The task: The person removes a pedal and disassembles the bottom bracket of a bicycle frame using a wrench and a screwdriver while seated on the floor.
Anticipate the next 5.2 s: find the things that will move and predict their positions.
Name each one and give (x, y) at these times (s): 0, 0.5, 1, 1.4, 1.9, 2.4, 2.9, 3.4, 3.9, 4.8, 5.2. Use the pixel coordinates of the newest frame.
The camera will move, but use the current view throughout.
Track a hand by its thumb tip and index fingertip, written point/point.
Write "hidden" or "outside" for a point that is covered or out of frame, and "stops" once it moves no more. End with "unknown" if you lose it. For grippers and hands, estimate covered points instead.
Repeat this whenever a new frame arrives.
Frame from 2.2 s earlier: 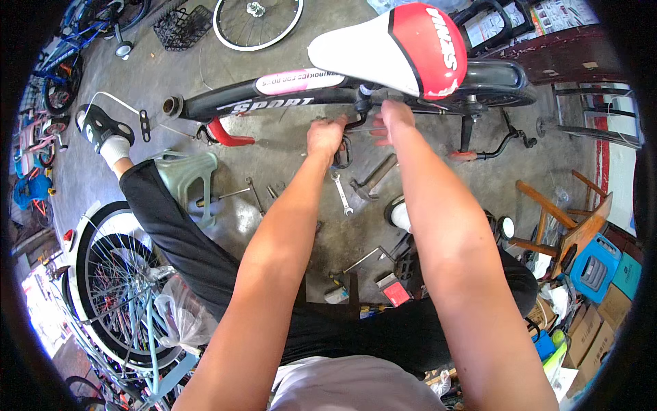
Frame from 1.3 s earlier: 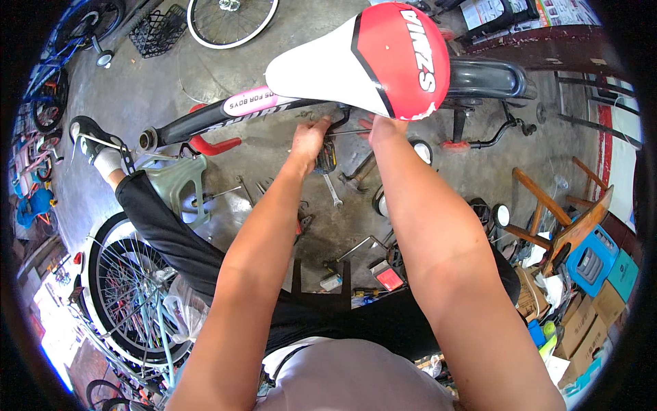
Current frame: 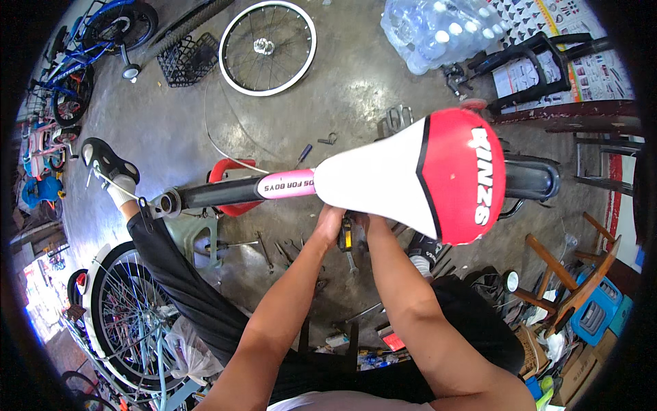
black children's bicycle frame with red and white saddle: (349, 185) (360, 166) (359, 168) (362, 167) (367, 163) (370, 174) stops
dark open-ended wrench: (364, 199) (358, 200) (337, 203) (315, 212) (324, 209) (366, 216) (356, 199) (319, 206) (364, 216) (323, 206) (377, 214)
left hand: (346, 195)/(350, 200) (338, 204)/(358, 194) (353, 211)/(357, 198) (304, 217)/(302, 211) (314, 217)/(312, 209) (345, 219)/(349, 211) (326, 211)/(329, 197) (315, 214)/(315, 204) (335, 221)/(336, 192) (308, 212)/(312, 199) (332, 215)/(336, 200)
right hand: (376, 182)/(364, 184) (384, 195)/(384, 190) (362, 206)/(361, 193) (364, 203)/(364, 190) (361, 202)/(362, 190) (371, 228)/(377, 202) (373, 200)/(375, 193) (348, 214)/(337, 212) (394, 211)/(392, 200) (393, 208)/(381, 200) (416, 205)/(410, 193)

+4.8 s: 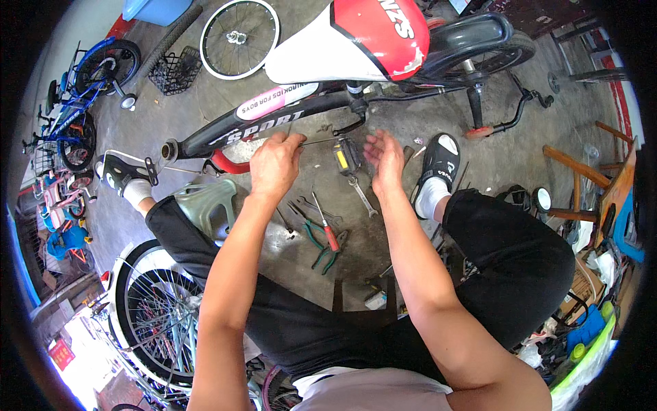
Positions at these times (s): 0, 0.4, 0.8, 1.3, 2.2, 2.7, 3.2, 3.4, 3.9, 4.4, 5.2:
black pedal with yellow reflectors: (346, 156) (346, 156) (346, 156) (346, 156) (346, 156) (346, 156) (346, 156) (346, 156) (330, 164) (317, 168) (336, 206)
dark open-ended wrench: (316, 142) (368, 133) (332, 142) (349, 129) (323, 147) (367, 129) (335, 147) (324, 149) (369, 134) (372, 188) (406, 198)
left hand: (303, 151)/(304, 138) (320, 138)/(321, 126) (335, 152)/(335, 141) (342, 151)/(347, 132) (317, 157)/(314, 147) (315, 151)/(317, 143) (331, 158)/(329, 149) (333, 166)/(324, 137) (326, 169)/(329, 163) (328, 179)/(302, 167) (343, 204)/(342, 212)
right hand: (388, 133)/(375, 131) (401, 112)/(393, 106) (368, 130)/(342, 138) (399, 124)/(379, 108) (379, 137)/(366, 137) (400, 114)/(393, 107) (366, 142)/(351, 148) (391, 133)/(368, 130) (376, 107)/(364, 110) (370, 161)/(369, 168) (395, 218)/(403, 205)

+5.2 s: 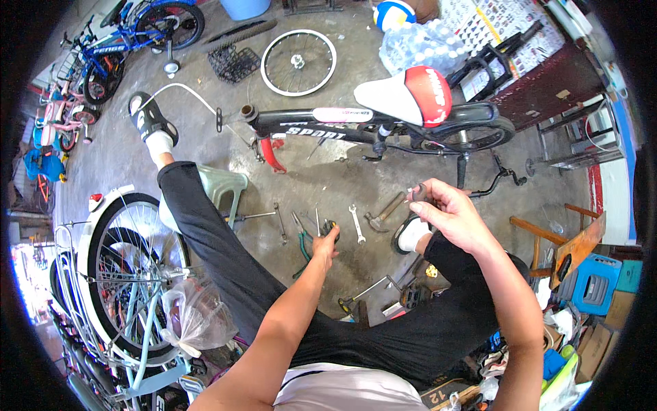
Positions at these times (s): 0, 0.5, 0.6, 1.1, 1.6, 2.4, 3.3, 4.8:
black pedal with yellow reflectors: (328, 229) (322, 230) (321, 223) (304, 119) (342, 142) (324, 133) hidden hidden
dark open-ended wrench: (419, 195) (376, 227) (377, 225) (380, 228) (388, 235) (382, 231) (370, 247) hidden
left hand: (338, 226)/(332, 236) (324, 225)/(323, 234) (320, 217)/(321, 225) (316, 135)/(288, 116) (352, 166)/(326, 127) (303, 123)/(333, 133) (377, 246)/(377, 226) (339, 193)/(337, 194)
right hand: (411, 205)/(414, 202) (383, 242)/(382, 233) (384, 237)/(380, 229) (390, 237)/(386, 226) (400, 238)/(394, 228) (395, 234)/(389, 224) (383, 252)/(376, 243) (539, 217)/(538, 202)

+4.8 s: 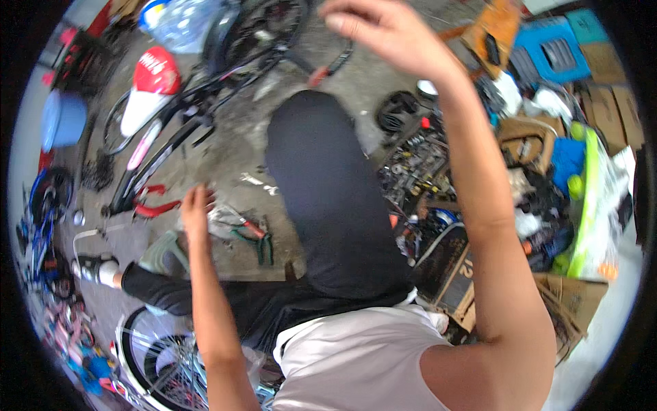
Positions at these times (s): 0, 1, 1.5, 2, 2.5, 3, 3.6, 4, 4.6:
large adjustable wrench: hidden hidden hidden hidden hidden (409, 79) (146, 15) (156, 191) (184, 190)
left hand: (203, 188)/(208, 187) (212, 193)/(216, 185) (478, 52)/(471, 40) (406, 133)/(401, 113) (416, 130)/(408, 112) (398, 45)/(404, 73) (123, 1)/outside (131, 186)/(163, 172) (164, 178)/(190, 173)
right hand: (333, 34)/(327, 22) (384, 231)/(386, 233) (379, 252)/(379, 255) (392, 224)/(401, 228) (405, 249)/(410, 243) (414, 166)/(411, 154) (403, 29)/(391, 17) (174, 105)/(175, 98) (182, 119)/(183, 109)

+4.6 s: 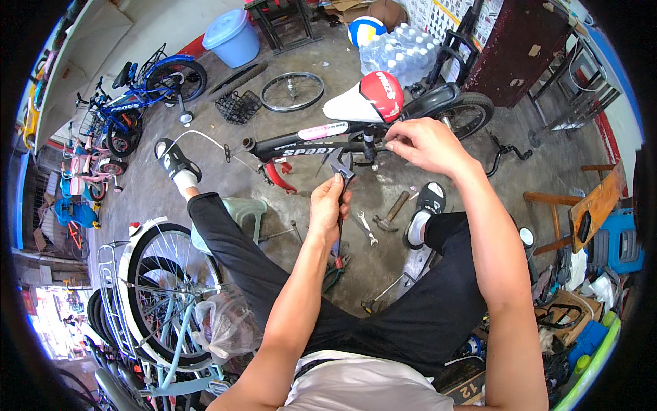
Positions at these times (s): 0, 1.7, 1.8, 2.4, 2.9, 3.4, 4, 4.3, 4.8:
black children's bicycle frame with red and white saddle: (361, 142) (363, 142) (364, 138) (362, 113) stops
large adjustable wrench: (340, 190) (291, 166) (288, 136) (289, 105) (283, 105) (283, 106) (346, 148) stops
left hand: (335, 170)/(352, 183) (305, 165)/(294, 154) (297, 132)/(289, 129) (298, 101)/(287, 98) (293, 99)/(287, 98) (292, 100)/(286, 96) (358, 149)/(343, 151) stops
right hand: (394, 147)/(395, 140) (369, 164)/(373, 161) (375, 157)/(377, 157) (383, 124)/(384, 128) (391, 125)/(386, 129) stops

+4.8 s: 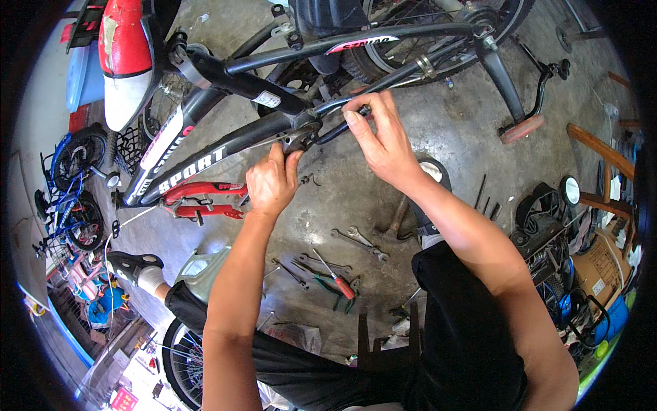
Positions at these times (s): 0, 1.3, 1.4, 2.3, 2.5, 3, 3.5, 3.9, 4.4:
black children's bicycle frame with red and white saddle: (272, 101) (277, 100) (277, 100) (275, 100) (273, 97) (280, 95) (281, 88) stops
large adjustable wrench: (285, 154) (285, 150) (288, 149) (291, 150) (291, 148) (297, 149) (304, 150) (307, 151) (298, 150)
left hand: (298, 152)/(280, 155) (296, 153)/(281, 152) (299, 151)/(283, 148) (300, 151)/(289, 148) (302, 150)/(293, 150) (311, 149)/(298, 148) (316, 149)/(303, 151) (318, 149)/(307, 150) (310, 154)/(295, 152)
right hand: (347, 116)/(351, 108) (344, 137)/(345, 92) (364, 140)/(352, 93) (350, 118)/(338, 107) (344, 115)/(337, 108) (346, 121)/(345, 107) (358, 114)/(356, 112) (355, 112)/(362, 114) (353, 113)/(370, 125)

